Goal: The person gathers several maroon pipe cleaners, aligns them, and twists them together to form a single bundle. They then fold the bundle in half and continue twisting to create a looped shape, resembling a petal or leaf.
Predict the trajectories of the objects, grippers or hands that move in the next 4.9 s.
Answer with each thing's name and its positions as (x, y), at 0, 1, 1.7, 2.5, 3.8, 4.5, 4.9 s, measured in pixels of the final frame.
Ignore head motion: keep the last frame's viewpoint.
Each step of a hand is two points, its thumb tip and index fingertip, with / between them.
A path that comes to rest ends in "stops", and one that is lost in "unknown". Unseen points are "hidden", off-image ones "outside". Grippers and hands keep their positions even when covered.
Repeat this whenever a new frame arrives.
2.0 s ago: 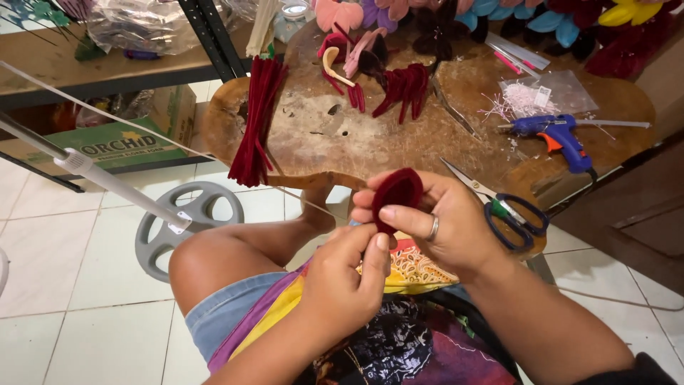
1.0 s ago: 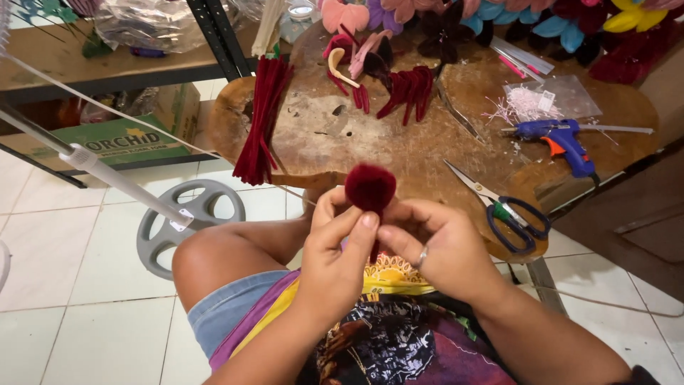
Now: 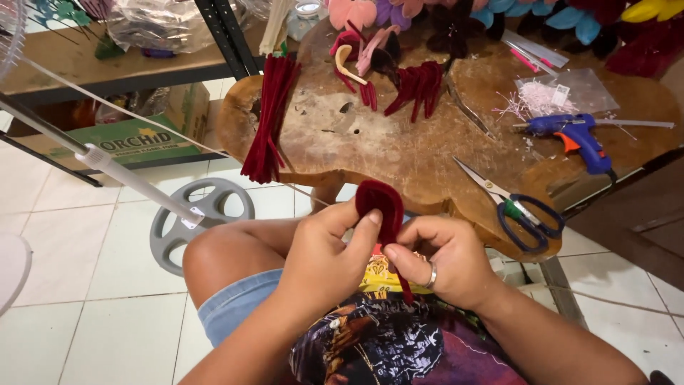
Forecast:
maroon pipe cleaner petal: (381, 210) (394, 193) (394, 191) (390, 201) (391, 199) (388, 198) (390, 204)
left hand: (375, 216)/(387, 219) (362, 209)/(369, 196) (387, 231)/(395, 246) (386, 241)/(377, 264) (388, 237)/(379, 258) (384, 236)/(379, 257) (388, 241)/(380, 264)
right hand: (385, 252)/(392, 257) (395, 225)/(391, 238) (389, 216)/(388, 195) (406, 184)/(404, 169) (390, 208)/(392, 191) (403, 183)/(400, 153) (391, 208)/(392, 178)

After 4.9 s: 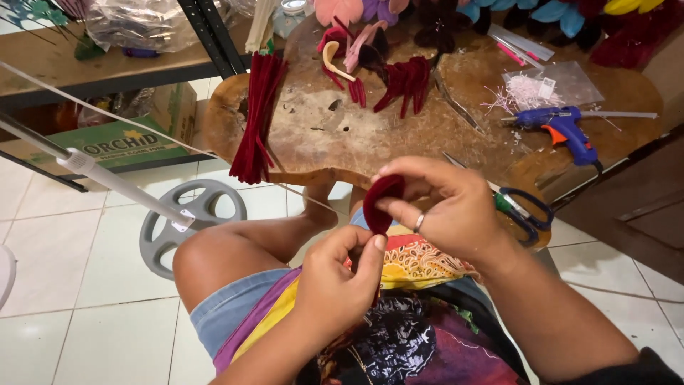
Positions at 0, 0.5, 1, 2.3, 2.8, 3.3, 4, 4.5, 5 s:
maroon pipe cleaner petal: (381, 201) (380, 199) (390, 213) (423, 241) (413, 231) (395, 229) (420, 283) (424, 281) (427, 282)
left hand: (379, 239)/(372, 262) (375, 234)/(376, 252) (389, 244)/(385, 239) (416, 276)/(402, 274) (403, 264)/(401, 268) (408, 240)/(410, 208) (425, 266)/(432, 273) (427, 271)/(428, 284) (432, 268)/(438, 274)
right hand: (381, 205)/(381, 174) (433, 155)/(423, 144) (422, 181)/(416, 171) (439, 245)/(414, 228) (422, 245)/(401, 208) (406, 228)/(413, 220) (441, 272)/(424, 255) (449, 252)/(418, 249) (452, 253)/(423, 250)

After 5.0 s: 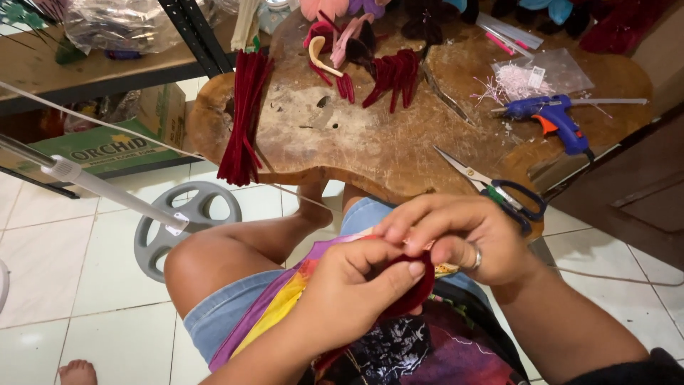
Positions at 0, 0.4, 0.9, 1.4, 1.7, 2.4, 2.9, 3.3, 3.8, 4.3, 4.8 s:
maroon pipe cleaner petal: (415, 282) (432, 255) (414, 207) (402, 212) (401, 204) (388, 195) (377, 200) (370, 200) (394, 218) (404, 229) (400, 226)
left hand: (421, 267)/(427, 273) (404, 270)/(432, 266) (394, 247)/(401, 242) (394, 247)/(390, 250) (390, 239)/(396, 254) (376, 227)/(384, 236) (373, 229)/(358, 217) (380, 233)/(370, 232) (402, 254)/(382, 250) (415, 265)/(395, 261) (410, 260)/(394, 254)
right hand: (438, 254)/(409, 250) (473, 228)/(447, 231) (399, 230)/(417, 167) (402, 203)/(413, 182) (415, 187)/(410, 166) (402, 184)/(397, 159) (421, 184)/(412, 179) (423, 185)/(421, 162) (403, 199)/(401, 180) (424, 232)/(387, 211) (414, 193)/(385, 198)

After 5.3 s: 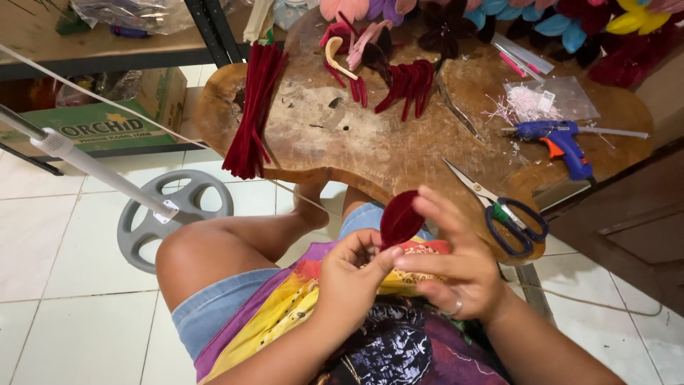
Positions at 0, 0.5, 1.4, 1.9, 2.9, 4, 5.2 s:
maroon pipe cleaner petal: (400, 219) (402, 212) (455, 169) (482, 54) (441, 66) stops
maroon pipe cleaner petal: hidden hidden hidden hidden hidden (368, 157) (388, 184)
left hand: (400, 250)/(388, 249) (389, 240)/(391, 253) (383, 351)/(391, 311) (353, 259)/(357, 267) (331, 250)/(332, 261) (369, 176)/(377, 175) (383, 194)/(380, 223)
right hand: (423, 288)/(401, 261) (454, 216)/(442, 191) (443, 206)/(432, 207) (471, 85)/(477, 80) (434, 174)/(429, 163) (381, 200)/(378, 179) (388, 184)/(363, 166)

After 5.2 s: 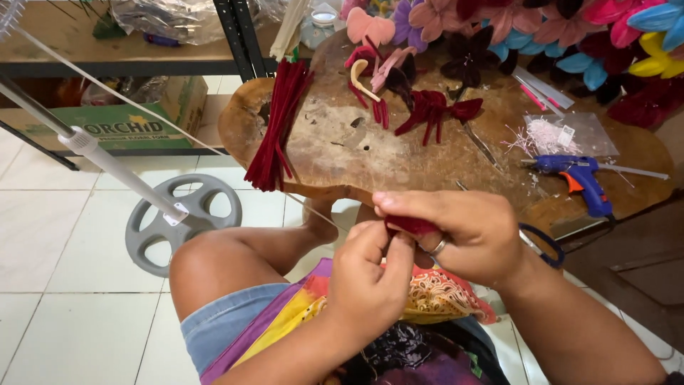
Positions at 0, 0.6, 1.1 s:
maroon pipe cleaner petal: (409, 225) (385, 204) (397, 201)
left hand: (404, 233)/(398, 262) (383, 221)/(375, 247) (397, 218)/(410, 237)
right hand: (409, 224)/(388, 207) (395, 212)/(395, 182) (437, 178)/(420, 159)

